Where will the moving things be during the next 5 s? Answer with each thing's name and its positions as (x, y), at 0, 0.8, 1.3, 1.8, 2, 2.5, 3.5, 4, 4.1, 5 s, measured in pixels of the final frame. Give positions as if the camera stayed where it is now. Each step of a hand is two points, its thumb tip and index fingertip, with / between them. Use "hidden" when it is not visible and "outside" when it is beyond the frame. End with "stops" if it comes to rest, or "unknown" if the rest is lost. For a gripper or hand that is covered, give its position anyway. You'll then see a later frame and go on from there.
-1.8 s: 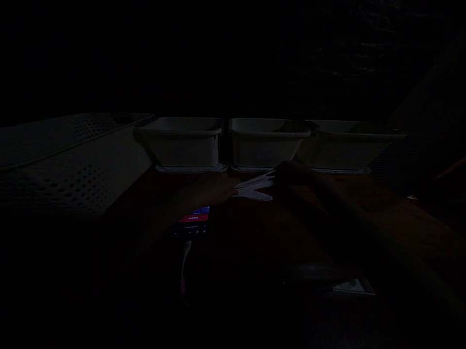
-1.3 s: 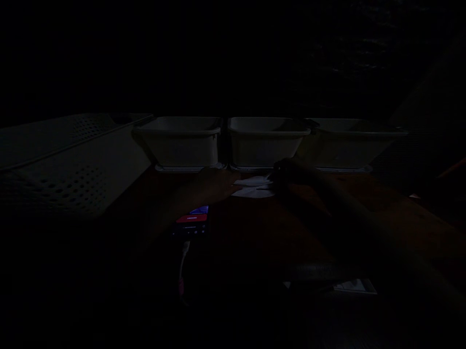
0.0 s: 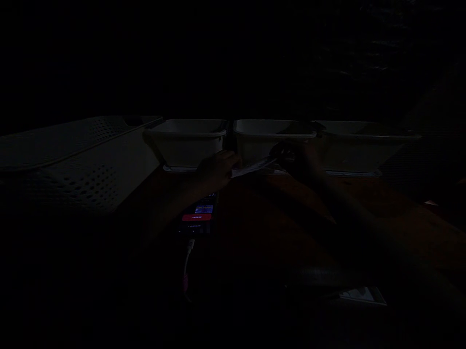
white folded paper: (253, 168) (254, 203) (252, 198) stops
left hand: (229, 172)/(240, 169) (247, 201)/(251, 195) (245, 198)/(253, 193) (243, 197)/(253, 191) stops
right hand: (277, 158)/(272, 155) (269, 193)/(267, 198) unknown

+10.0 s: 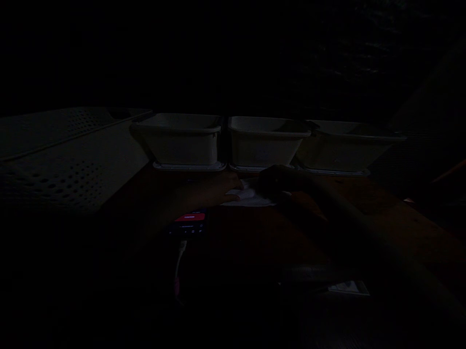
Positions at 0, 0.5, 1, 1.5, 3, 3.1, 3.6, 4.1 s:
right hand: (267, 186)/(265, 190) (274, 188)/(273, 191) (278, 185)/(276, 186) (274, 173)/(269, 175) stops

